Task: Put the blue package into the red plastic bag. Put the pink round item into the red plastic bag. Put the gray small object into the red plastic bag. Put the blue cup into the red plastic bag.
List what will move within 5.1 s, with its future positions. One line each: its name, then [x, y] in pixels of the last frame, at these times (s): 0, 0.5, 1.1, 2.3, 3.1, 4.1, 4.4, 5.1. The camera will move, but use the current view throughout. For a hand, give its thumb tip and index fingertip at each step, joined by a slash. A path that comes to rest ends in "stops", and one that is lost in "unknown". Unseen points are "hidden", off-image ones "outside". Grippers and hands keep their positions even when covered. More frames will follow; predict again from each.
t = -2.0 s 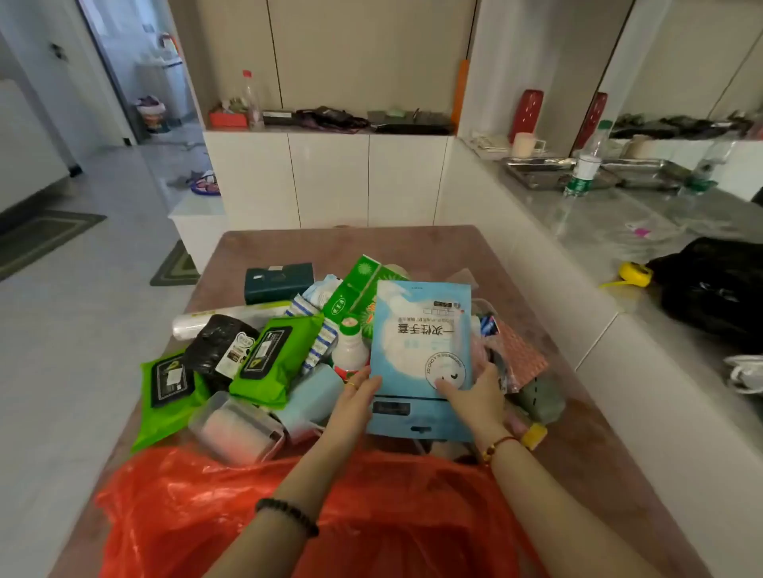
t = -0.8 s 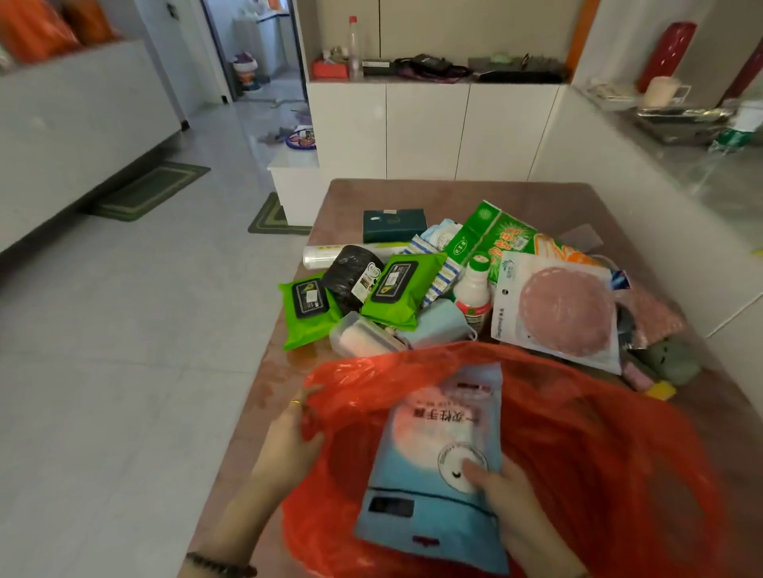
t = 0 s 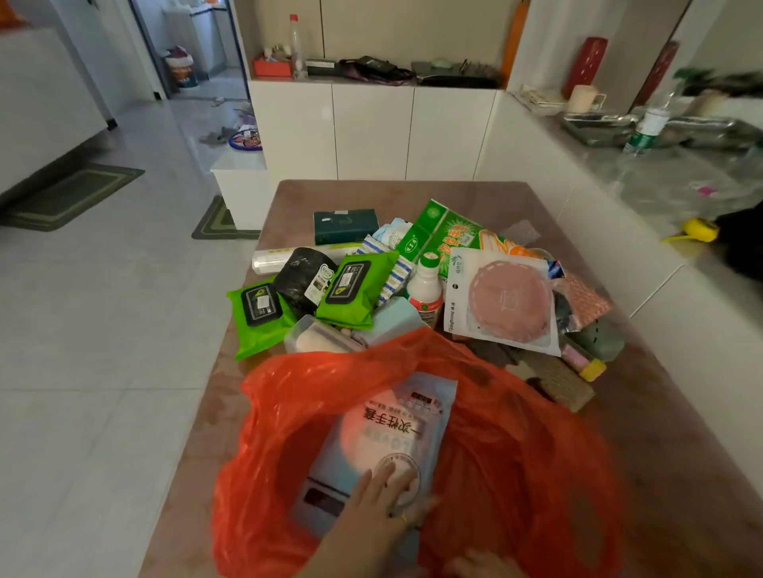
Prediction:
blue disposable glove package: [377, 449] [376, 441] [365, 468] stops
red plastic bag: [423, 465] [423, 465] [423, 465] [423, 465] [410, 458] [425, 481] [413, 472] [399, 480]
pink round item in white packet: [505, 300] [505, 300] [533, 271] [460, 480] [453, 481] stops
small gray container: [486, 353] [486, 353] [486, 353] [486, 353] [519, 313] [323, 473] [329, 444] [329, 444]
light blue cup: [393, 323] [393, 323] [393, 323] [393, 323] [393, 323] [393, 323] [391, 327] [433, 291]

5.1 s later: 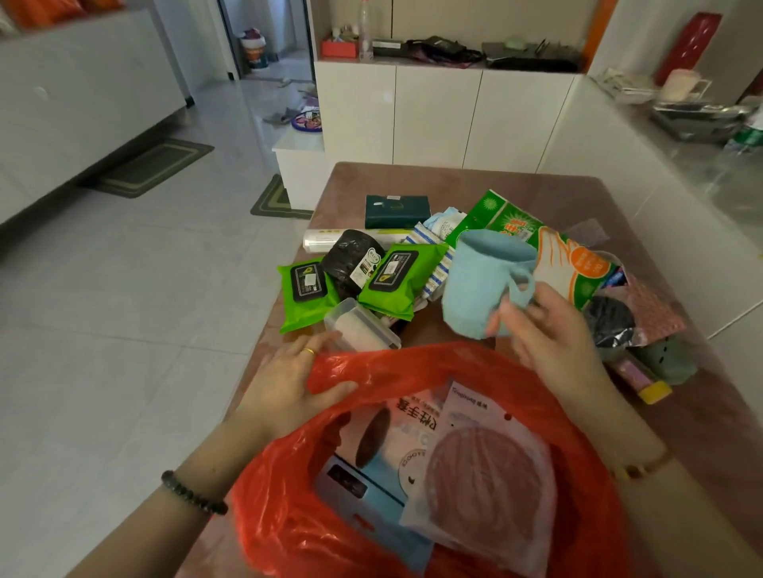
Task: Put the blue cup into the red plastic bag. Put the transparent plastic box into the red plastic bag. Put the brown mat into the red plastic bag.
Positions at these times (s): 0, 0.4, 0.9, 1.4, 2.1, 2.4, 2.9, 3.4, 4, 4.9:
red plastic bag: [429, 471] [451, 493] [444, 496] [442, 447] [447, 450] [455, 475] [453, 483] [424, 439] stops
light blue cup: [486, 284] [366, 510] [361, 477] stops
lint roller in transparent box: [361, 329] [361, 329] [361, 329] [363, 330] [394, 343] [447, 381] [448, 425] [418, 402] stops
tan-orange scouring pad: [533, 337] [533, 337] [533, 337] [533, 337] [533, 337] [533, 337] [533, 337] [533, 337] [532, 348] [577, 323]
gray-brown scouring pad: [607, 387] [607, 387] [607, 387] [607, 387] [607, 387] [607, 387] [607, 387] [607, 387] [631, 383] [673, 375]
left hand: [358, 383]/[342, 336] [285, 435]/[280, 400] [291, 450]/[301, 413] [343, 356]/[347, 303] [336, 383]/[337, 375] [347, 355]/[336, 363] [362, 353]/[362, 360] [415, 325]/[410, 286] [557, 321]/[525, 291] [583, 310]/[576, 302]
right hand: [495, 305]/[493, 300] outside [327, 538]/[322, 525] [366, 342]/[392, 326] [394, 351]/[419, 322] [466, 439]/[482, 385] [419, 456]/[480, 434] [502, 402]/[500, 386] [542, 343]/[532, 321] [688, 354]/[695, 344]

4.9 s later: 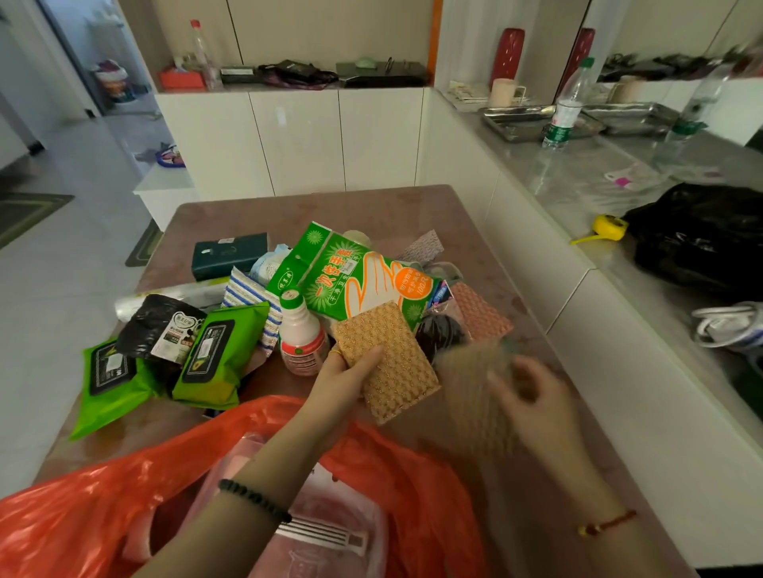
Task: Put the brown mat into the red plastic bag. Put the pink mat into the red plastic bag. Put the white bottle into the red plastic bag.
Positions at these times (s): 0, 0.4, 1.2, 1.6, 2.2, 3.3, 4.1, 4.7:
red plastic bag: [250, 507] [250, 507] [250, 507] [250, 507] [250, 507] [250, 507] outside [259, 567]
tan-orange scouring pad: [386, 361] hidden hidden hidden hidden hidden [295, 496] [295, 496]
gray-brown scouring pad: [479, 397] [393, 367] [378, 460] [327, 562] [337, 565] stops
pink scouring pad: [479, 313] [467, 299] [363, 376] [300, 489] [320, 508] [316, 497] stops
small jar with yellow lid: [476, 390] [476, 390] [476, 390] [476, 390] [476, 390] [393, 454] outside outside
left hand: [383, 349]/[382, 338] [398, 345]/[393, 333] [368, 373]/[347, 348] [253, 524]/[237, 468] [307, 547]/[302, 492] [393, 450]/[392, 404] outside [242, 448]/[241, 388]
right hand: [485, 373]/[491, 361] [455, 307]/[453, 299] [385, 390]/[396, 370] [291, 528]/[322, 457] [375, 502]/[360, 477] [372, 489]/[380, 420] [460, 574]/[459, 517] [265, 343]/[275, 278]

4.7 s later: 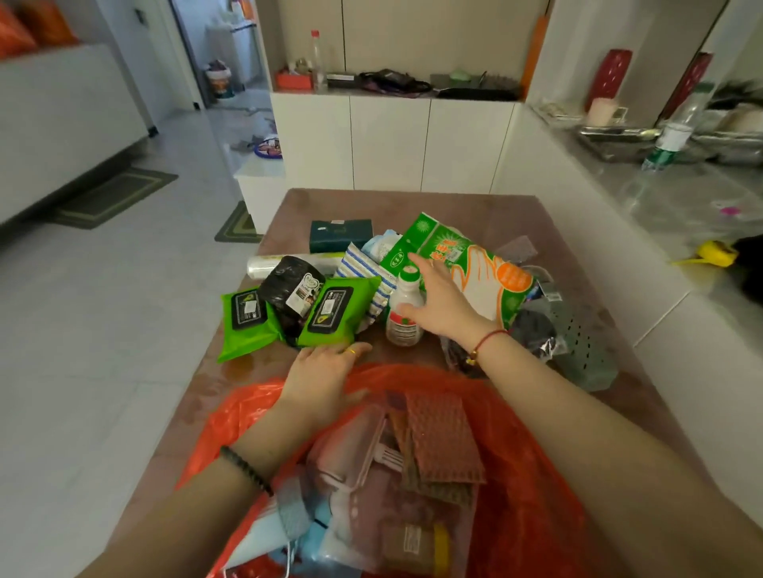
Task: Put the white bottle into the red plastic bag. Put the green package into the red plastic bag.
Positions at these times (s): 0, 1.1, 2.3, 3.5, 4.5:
red plastic bag: [381, 483] [362, 507] [356, 443] [344, 500] [315, 451]
white bottle with green cap: [405, 309] [362, 523] hidden [322, 563] [322, 563]
green wet wipe pack: [337, 311] [337, 311] [339, 311] [317, 482] [352, 488]
left hand: [373, 385]/[371, 339] [293, 358]/[288, 374] [317, 308]/[307, 300] [233, 410]/[239, 402] [240, 313]/[230, 299]
right hand: [397, 305]/[409, 252] [389, 529]/[419, 525] [322, 306]/[338, 309] [327, 506]/[321, 440] [294, 316]/[308, 285]

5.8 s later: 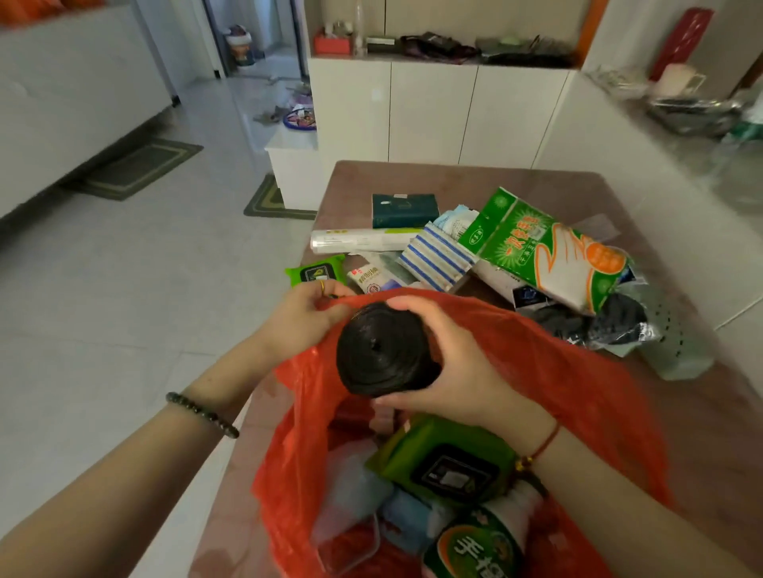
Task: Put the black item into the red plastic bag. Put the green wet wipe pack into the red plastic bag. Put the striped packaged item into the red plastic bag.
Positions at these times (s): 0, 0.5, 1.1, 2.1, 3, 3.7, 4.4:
red plastic bag: [459, 441] [440, 449] [400, 405] [447, 469] [416, 413] stops
black trash bag roll: [384, 350] [306, 437] [300, 446] stops
green wet wipe pack: [317, 274] [317, 274] [321, 283] [459, 267] [385, 397] stops
blue and white striped sponge: [438, 256] [438, 256] [438, 256] [438, 256] [438, 256] [426, 259] [516, 330]
left hand: [353, 305]/[362, 305] [340, 395]/[347, 388] [318, 291]/[306, 290] [354, 407]/[348, 338] [330, 315]/[339, 328] [405, 255]/[398, 260] [469, 428]/[458, 356]
right hand: [372, 404]/[379, 307] [340, 437]/[307, 410] [340, 266]/[351, 288] [444, 292]/[456, 231] [406, 306]/[393, 296] [432, 256]/[435, 260] [556, 367]/[558, 332]

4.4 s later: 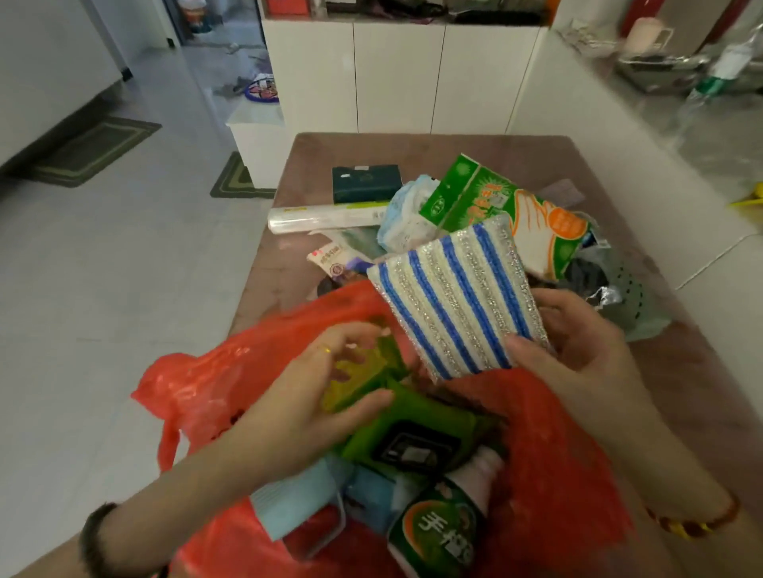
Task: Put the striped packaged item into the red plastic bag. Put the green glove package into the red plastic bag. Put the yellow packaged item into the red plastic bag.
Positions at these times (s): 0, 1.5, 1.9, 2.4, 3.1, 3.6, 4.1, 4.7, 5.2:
red plastic bag: [381, 441] [381, 441] [381, 441] [381, 441] [381, 441] [381, 441] [381, 441] [403, 463] [428, 446]
blue and white striped sponge: [460, 300] hidden hidden hidden hidden hidden [383, 534] stops
green disposable glove package: [510, 214] [510, 214] [509, 214] [569, 97] [391, 226] [425, 225] [401, 296] [432, 367] [463, 397]
black eye mask in clear packet: [584, 280] [584, 280] [584, 280] [584, 280] [536, 311] [692, 132] [420, 324] [455, 370] [498, 424]
left hand: [402, 407]/[396, 331] [362, 207]/[368, 203] [382, 209]/[375, 210] [459, 169]/[439, 150] [391, 238]/[394, 231] [415, 225]/[421, 231] [401, 328]/[406, 317] [440, 355]/[386, 287] [439, 296]/[444, 277]
right hand: [499, 337]/[501, 300] [431, 240]/[433, 225] [438, 234]/[456, 174] [572, 60]/[551, 50] [536, 320]/[541, 265] [744, 104]/[755, 102] [514, 316]/[555, 276] [585, 333]/[591, 341] [618, 316]/[595, 299]

